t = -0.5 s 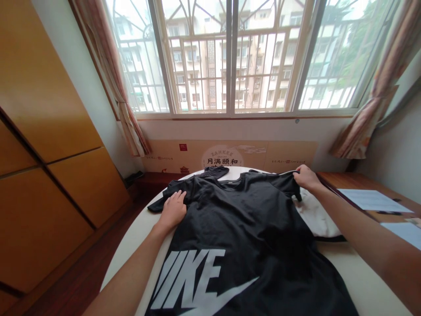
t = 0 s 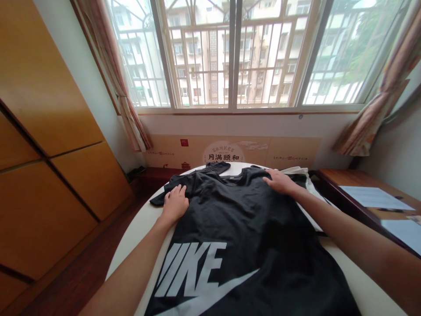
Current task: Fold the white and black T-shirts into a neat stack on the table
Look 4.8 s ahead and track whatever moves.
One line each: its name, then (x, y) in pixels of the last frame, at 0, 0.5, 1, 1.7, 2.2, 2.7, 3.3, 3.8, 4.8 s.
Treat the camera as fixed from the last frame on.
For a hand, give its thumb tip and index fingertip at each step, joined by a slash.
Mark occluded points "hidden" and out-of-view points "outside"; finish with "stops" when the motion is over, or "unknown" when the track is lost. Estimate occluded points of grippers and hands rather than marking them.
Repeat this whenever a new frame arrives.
left hand: (184, 199)/(185, 187) (173, 191)/(175, 189) (170, 189)/(159, 181) (180, 186)/(180, 179) (224, 183)/(220, 180) (211, 174)/(211, 172) (200, 167)/(201, 166) (228, 185)/(223, 177) outside
right hand: (265, 178)/(266, 171) (260, 184)/(263, 176) (260, 184)/(264, 176) (260, 184)/(260, 176) (241, 185)/(242, 180) (242, 174)/(242, 170) (243, 178)/(242, 171) (246, 177)/(248, 168) (280, 182)/(278, 176)

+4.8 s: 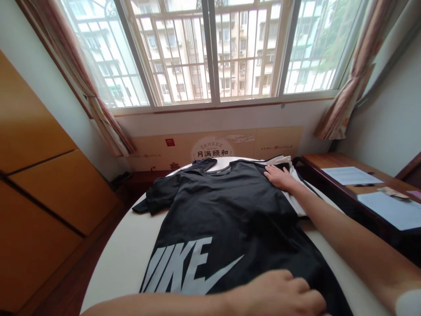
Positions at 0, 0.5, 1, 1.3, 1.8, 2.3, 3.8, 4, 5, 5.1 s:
right hand: (266, 173)/(264, 167) (265, 173)/(264, 167) (265, 173)/(264, 168) (263, 173)/(263, 168) (263, 173)/(264, 168) (262, 173)/(263, 168) (258, 170)/(257, 166) (250, 171)/(248, 162) (258, 171)/(258, 166) (258, 171)/(258, 166)

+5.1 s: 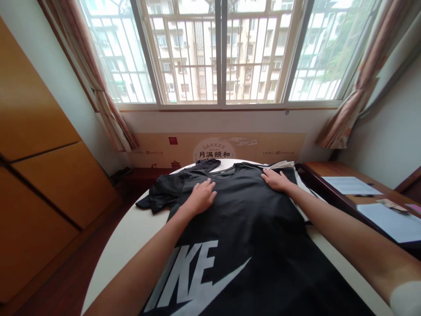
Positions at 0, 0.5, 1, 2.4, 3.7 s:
black Nike T-shirt: (233, 221) (235, 222) (232, 223) (234, 222) (224, 225)
left hand: (217, 194)/(215, 184) outside unknown
right hand: (262, 174)/(262, 169) (262, 174)/(262, 169) (264, 174)/(264, 170) (287, 172)/(286, 169) (231, 172)/(231, 173)

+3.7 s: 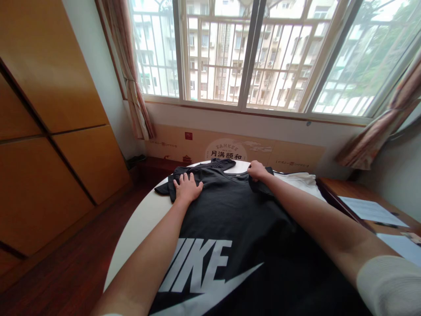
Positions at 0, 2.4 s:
left hand: (201, 182)/(191, 173) (239, 184)/(244, 185)

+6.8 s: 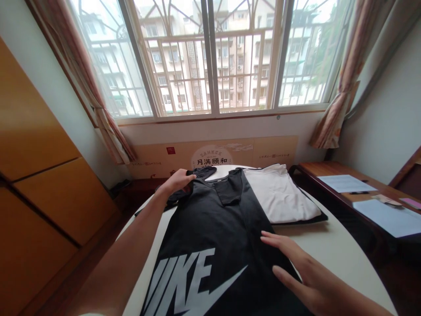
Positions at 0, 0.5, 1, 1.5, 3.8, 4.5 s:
black Nike T-shirt: (220, 227) (233, 229) stops
left hand: (197, 178)/(193, 182) (230, 168)/(231, 171) (230, 179)/(231, 181) (202, 179)/(205, 176) (197, 250)/(193, 262) (204, 194)/(201, 197)
right hand: (275, 267)/(262, 237) (234, 185)/(234, 186) (234, 185)/(235, 183) (236, 183)/(234, 180) unknown

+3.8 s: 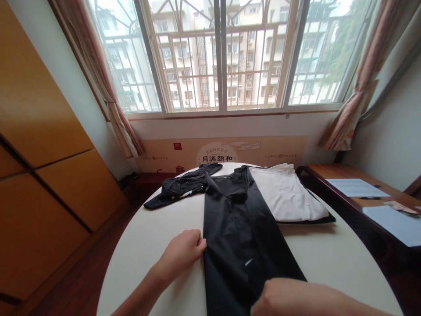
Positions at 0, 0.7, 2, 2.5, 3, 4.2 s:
left hand: (203, 240)/(198, 251) (210, 188)/(208, 192) (220, 193)/(219, 189) (238, 174)/(237, 173) (233, 170)/(232, 171) (238, 170)/(237, 171)

